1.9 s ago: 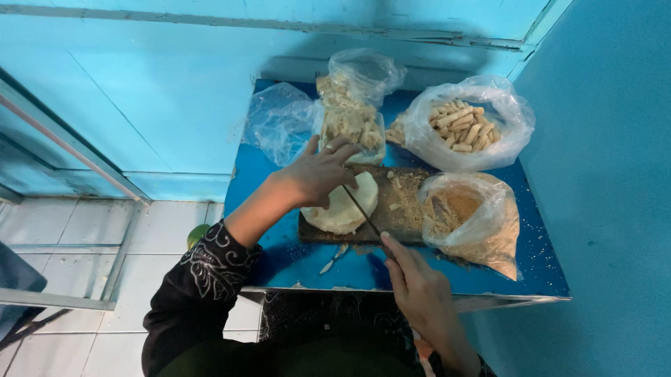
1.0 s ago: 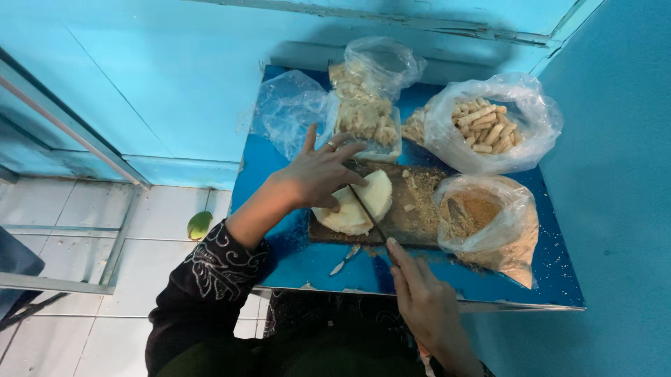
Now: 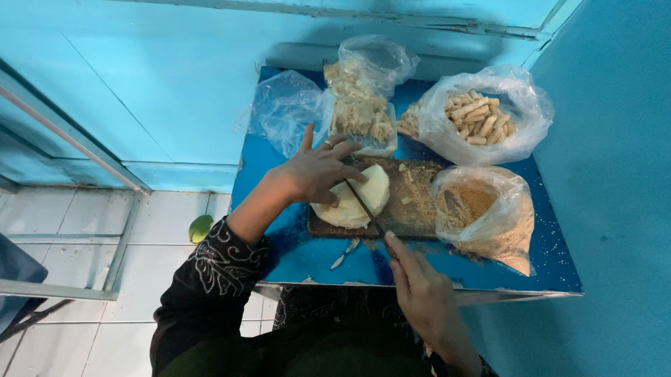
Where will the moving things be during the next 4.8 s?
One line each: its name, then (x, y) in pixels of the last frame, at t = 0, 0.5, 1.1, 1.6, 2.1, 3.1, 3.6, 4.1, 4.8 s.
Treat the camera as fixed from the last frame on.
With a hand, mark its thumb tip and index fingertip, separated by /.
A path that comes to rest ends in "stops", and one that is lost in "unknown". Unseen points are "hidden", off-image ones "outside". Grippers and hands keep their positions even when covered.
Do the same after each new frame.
knife with dark wooden handle: (377, 226) (377, 225) (371, 216) (366, 207) (365, 208) (366, 211) (363, 209) (368, 213) (377, 224)
right hand: (394, 264)/(391, 234) (392, 262)/(390, 231) (386, 253)/(384, 224) (377, 240)/(375, 212) (379, 241)/(374, 213) (378, 244)/(375, 215) (378, 243)/(372, 213) (383, 252)/(378, 221) (389, 260)/(383, 229)

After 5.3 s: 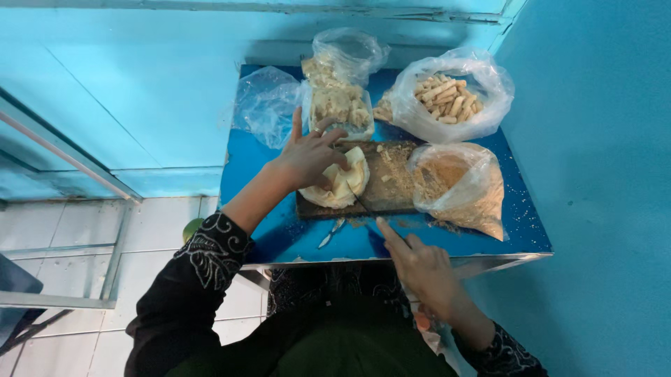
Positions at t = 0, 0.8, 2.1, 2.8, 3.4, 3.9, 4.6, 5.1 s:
knife with dark wooden handle: (372, 215) (377, 216) (531, 195) (507, 203) stops
larger stack of pale pastry wrappers: (329, 193) (329, 193) (308, 191) (242, 115) (282, 113) stops
wedge-shaped stack of pale pastry wrappers: (358, 171) (358, 171) (358, 171) (358, 171) (358, 171) (355, 173) (363, 160) (362, 144)
torn scrap of pastry wrapper: hidden hidden (338, 182) (338, 182) (338, 182) (338, 182) (325, 177) (293, 165)
left hand: (320, 192)/(344, 172) (322, 172)/(299, 158) (296, 181)/(286, 161) (231, 104)/(210, 88) (277, 105)/(258, 86) (282, 104)/(269, 95) (324, 160)/(319, 158) (280, 145)/(286, 145)
right hand: (388, 247)/(379, 216) (392, 243)/(386, 214) (527, 221)/(538, 215) (521, 199)/(541, 177) (402, 164)/(392, 147) (374, 177)/(344, 169) (377, 146)/(363, 127) (374, 135)/(364, 114)

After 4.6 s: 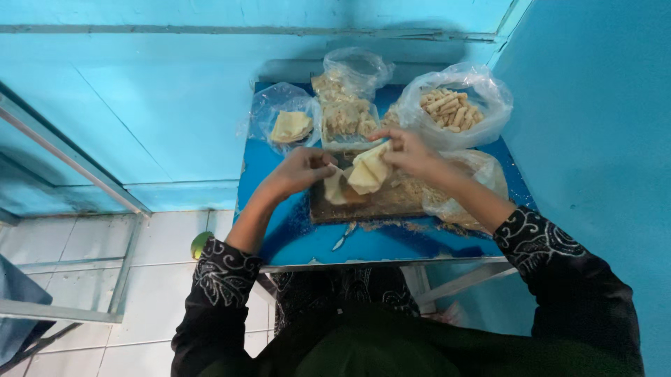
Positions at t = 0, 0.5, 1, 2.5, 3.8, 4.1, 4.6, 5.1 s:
wedge-shaped stack of pale pastry wrappers: (370, 170) (369, 154) hidden (355, 177) (295, 134) stops
torn scrap of pastry wrapper: (334, 185) (305, 174) (310, 180) (263, 195) stops
single pale pastry wrapper: hidden hidden hidden (364, 149) (394, 217) (369, 173) (354, 190) (346, 195)
left hand: (331, 171)/(327, 170) (290, 157)/(296, 156) (301, 167)/(305, 161) (344, 184)/(322, 170) (288, 123)/(277, 106) (368, 181)/(365, 177) (344, 190)/(345, 182) (336, 188)/(340, 172)
right hand: (382, 157)/(369, 139) (380, 147)/(369, 127) (330, 185)/(315, 160) (363, 144)/(363, 139) (397, 213)/(391, 186) (378, 176)/(377, 160) (366, 181)/(369, 147) (363, 189)/(362, 170)

